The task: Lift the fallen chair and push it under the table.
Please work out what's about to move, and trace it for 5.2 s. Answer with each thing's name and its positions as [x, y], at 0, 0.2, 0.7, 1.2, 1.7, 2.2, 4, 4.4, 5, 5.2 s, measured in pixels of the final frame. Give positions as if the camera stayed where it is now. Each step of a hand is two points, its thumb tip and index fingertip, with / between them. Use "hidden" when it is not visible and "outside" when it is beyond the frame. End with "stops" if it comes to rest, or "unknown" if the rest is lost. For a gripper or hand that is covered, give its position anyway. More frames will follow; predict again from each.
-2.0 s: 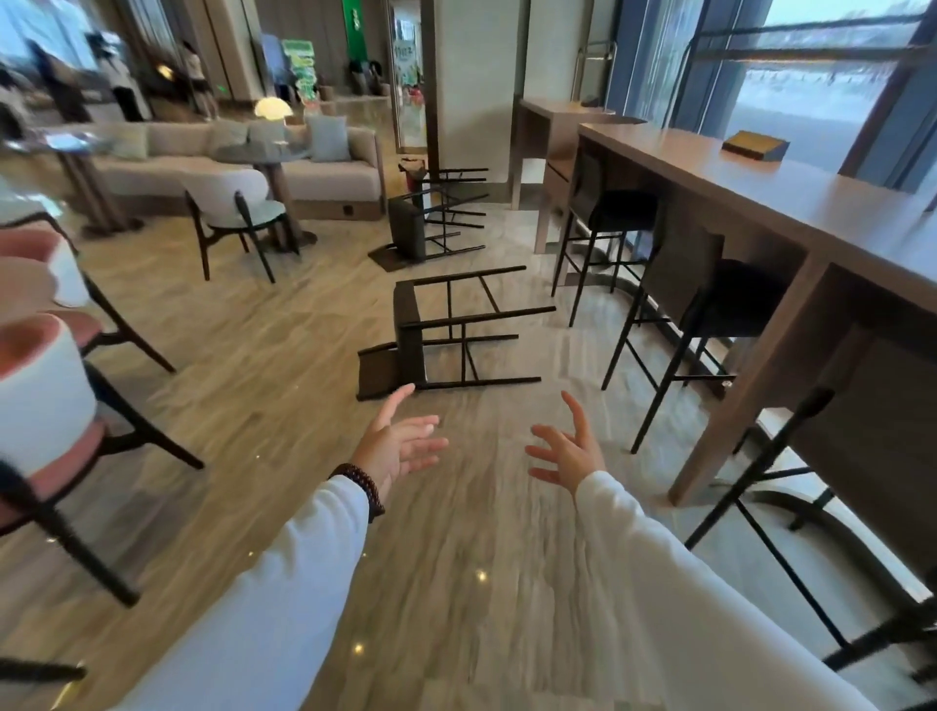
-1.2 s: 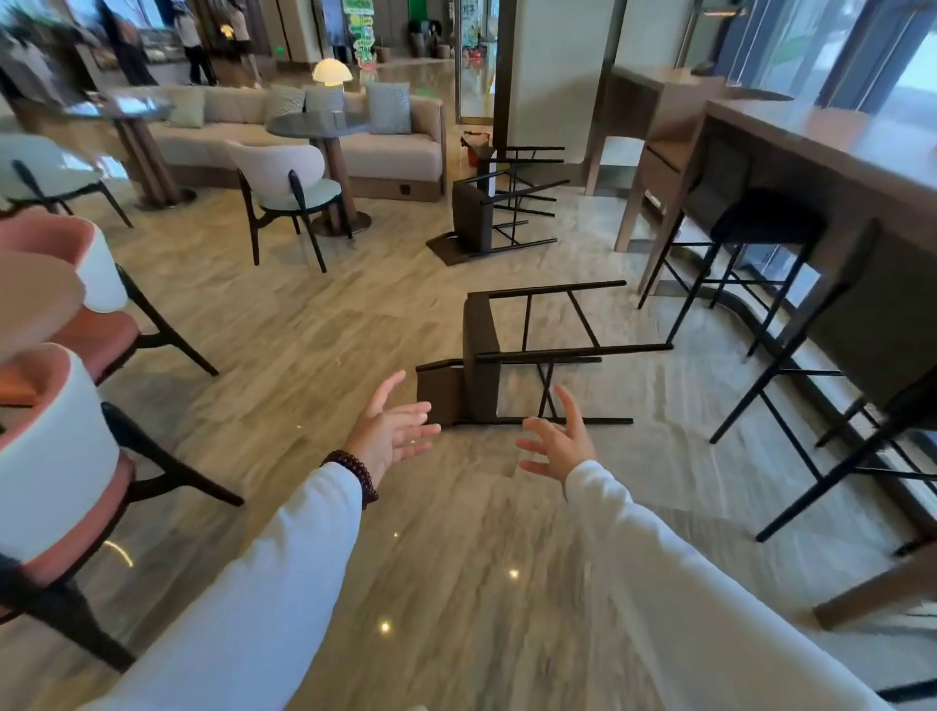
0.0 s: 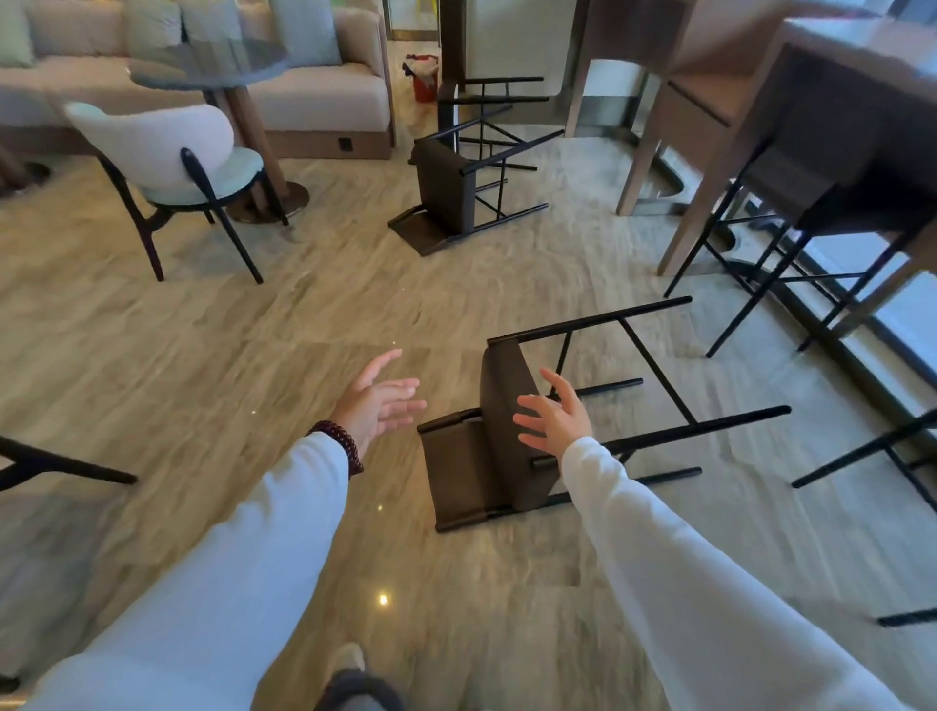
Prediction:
dark brown bar chair: [511, 425] [511, 425] [511, 425] [511, 425] [511, 425] [511, 425] hidden [547, 361] [635, 277] [682, 258]
left hand: [412, 388]/[404, 349] [396, 352]/[398, 320] [384, 279]/[398, 259] [416, 263]/[432, 251] [421, 301]/[429, 312] [434, 413]/[440, 414] unknown
right hand: [524, 397]/[537, 370] [507, 375]/[516, 358] [469, 335]/[473, 330] [477, 317]/[481, 312] [448, 361]/[450, 355] [448, 473]/[454, 471] unknown

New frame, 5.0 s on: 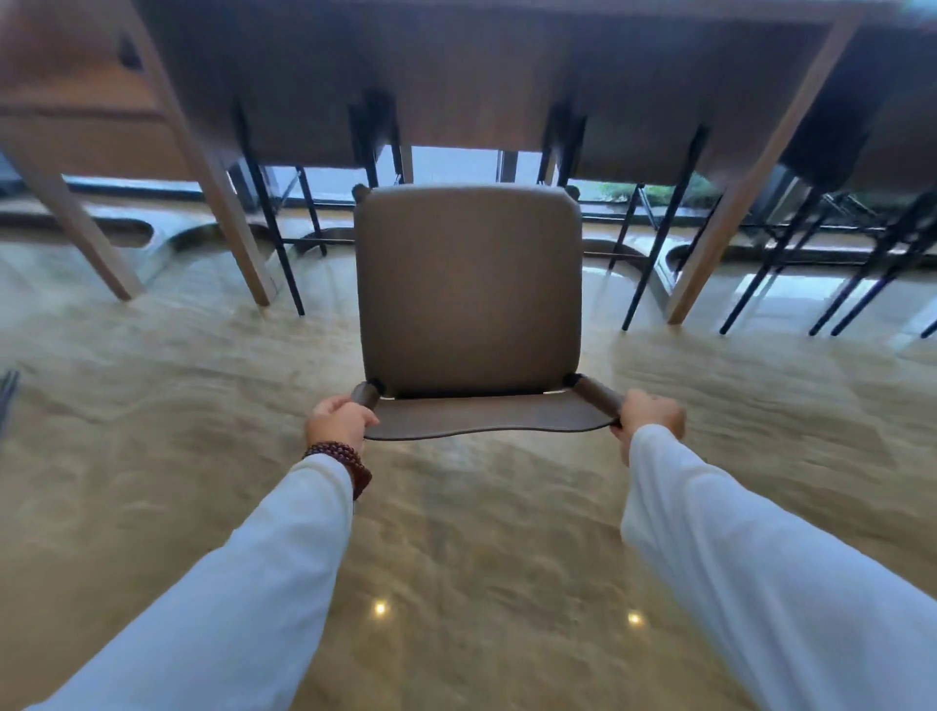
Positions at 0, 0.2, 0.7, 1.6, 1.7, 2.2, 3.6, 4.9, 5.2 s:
dark brown bar chair: [468, 293] [468, 252] [463, 195] [458, 179] [460, 183] [456, 189] [463, 186] [476, 192] [468, 195]
left hand: [374, 397]/[362, 384] [375, 282]/[364, 275] [391, 192]/[395, 160] [390, 116]/[397, 88] [390, 112]/[398, 90] [395, 81]/[404, 86] [400, 38]/[402, 46] [425, 57]/[431, 66] [425, 65]/[432, 67]
right hand: [631, 391]/[628, 390] [605, 301]/[604, 290] [570, 182]/[558, 157] [536, 107]/[536, 82] [533, 101]/[534, 91] [527, 110]/[522, 93] [508, 43]/[502, 51] [522, 66]/[518, 71] [523, 68]/[517, 70]

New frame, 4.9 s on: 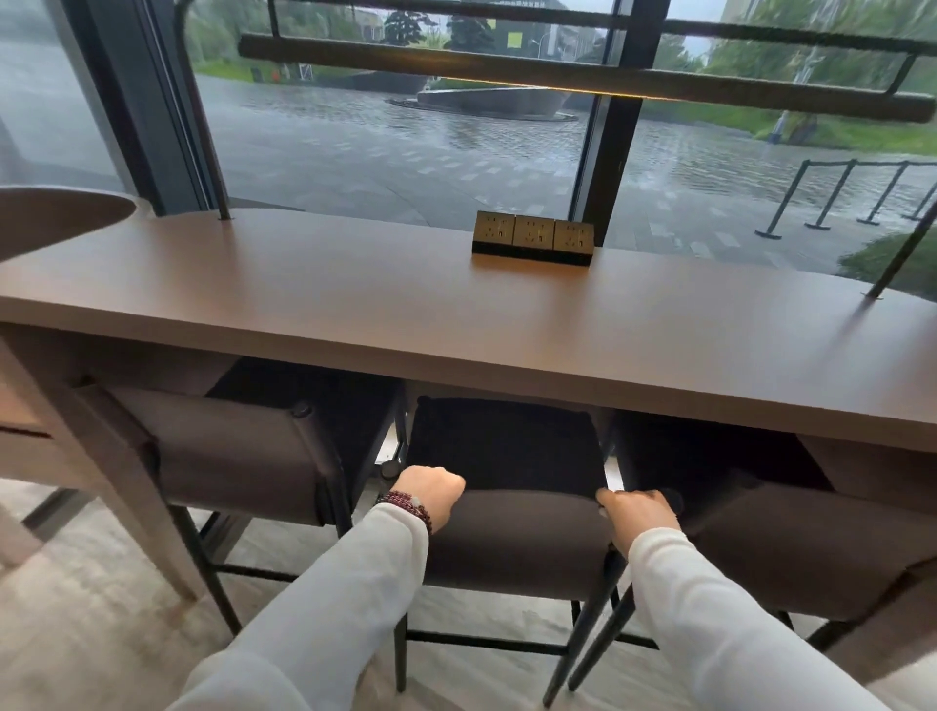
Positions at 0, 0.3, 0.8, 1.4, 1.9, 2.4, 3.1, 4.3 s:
dark brown bar chair: [505, 484] [493, 485] [470, 488] [470, 488] hidden hidden hidden hidden
left hand: [433, 490]/[445, 487] [430, 517]/[445, 500] [286, 577]/[308, 502] unknown
right hand: [611, 505]/[601, 499] [614, 516]/[601, 506] [436, 525]/[425, 466] outside unknown

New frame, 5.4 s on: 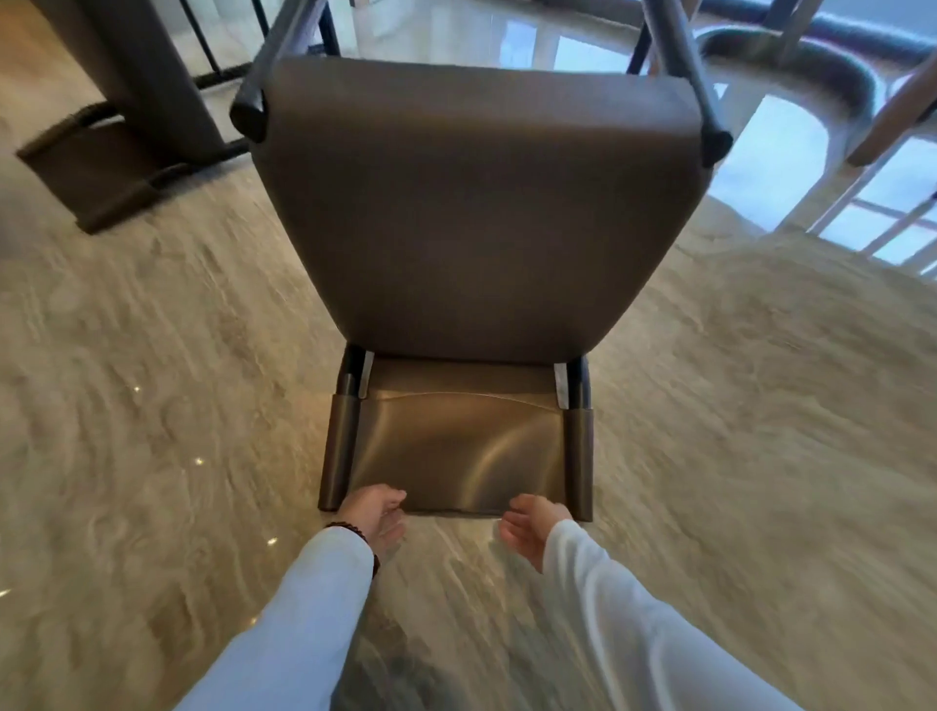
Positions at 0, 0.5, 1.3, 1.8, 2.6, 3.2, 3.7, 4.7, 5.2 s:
dark brown bar chair: [476, 227] [485, 219] [507, 84] outside outside outside outside outside outside
left hand: [404, 496]/[401, 490] [397, 509]/[398, 505] [417, 421]/[419, 428] outside outside outside outside outside outside
right hand: [513, 511]/[507, 512] [485, 494]/[483, 489] [524, 423]/[513, 415] outside outside outside outside outside outside

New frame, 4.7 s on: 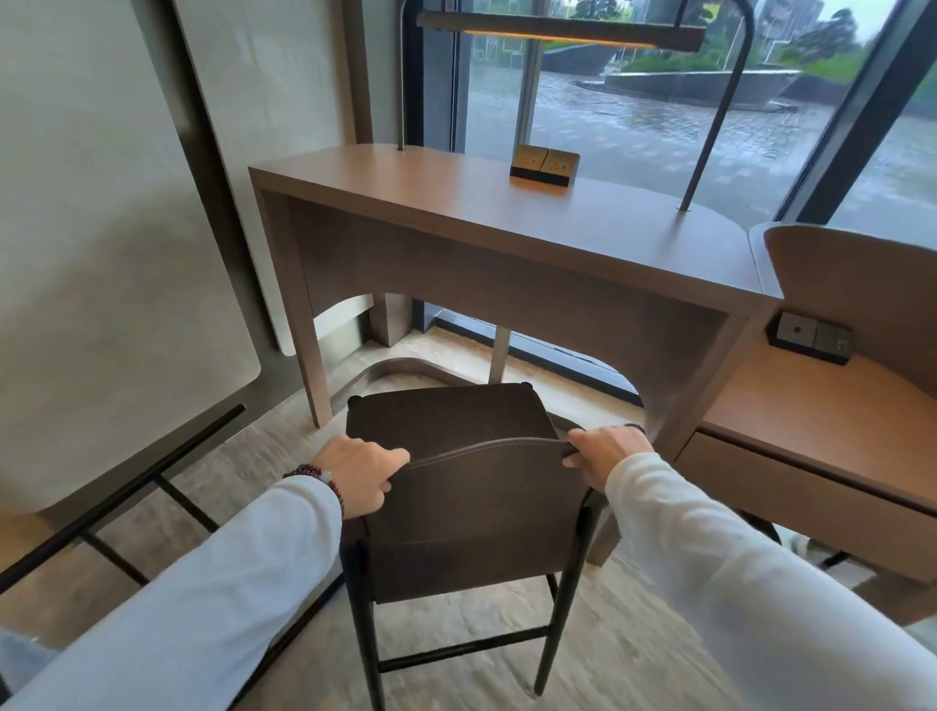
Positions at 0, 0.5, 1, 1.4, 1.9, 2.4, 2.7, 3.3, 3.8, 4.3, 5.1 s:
dark brown bar chair: [461, 466] [464, 444] [487, 436] [562, 430] [555, 431] [556, 423] [532, 418] stops
left hand: [390, 464]/[395, 455] [392, 400]/[397, 396] [417, 378]/[427, 376] [461, 379]/[471, 381] [459, 378]/[476, 378] [442, 373]/[467, 349] [393, 443]/[409, 414] outside unknown
right hand: [564, 443]/[568, 438] [550, 388]/[559, 388] [572, 405]/[580, 404] [610, 443]/[616, 447] [607, 429]/[613, 429] [564, 411]/[572, 379] [522, 474]/[523, 434] outside/[269, 639] outside outside outside

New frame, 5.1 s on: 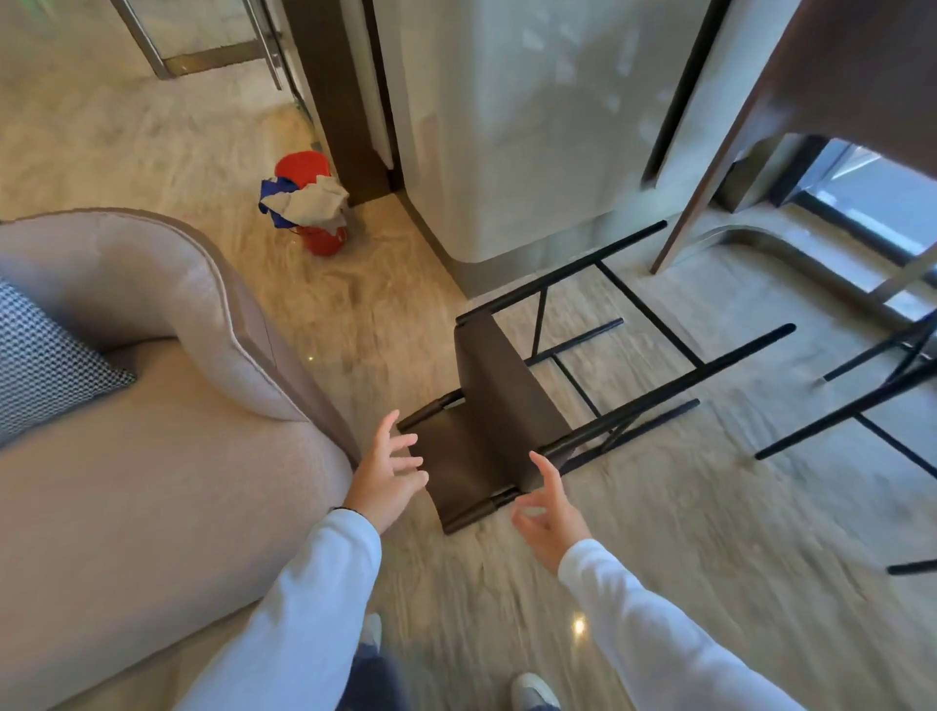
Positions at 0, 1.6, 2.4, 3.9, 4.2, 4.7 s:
dark brown bar chair: [509, 399] [547, 395] [542, 390] [713, 239] [772, 186] [807, 153]
left hand: [423, 469]/[401, 409] [421, 478]/[425, 479] [432, 475]/[433, 474] [634, 281]/[627, 282] [720, 188]/[698, 206] [727, 114]/[741, 107]
right hand: [512, 511]/[529, 453] [464, 507]/[468, 519] [470, 509]/[470, 521] [671, 341]/[683, 342] [769, 239]/[767, 253] [859, 166]/[853, 193]

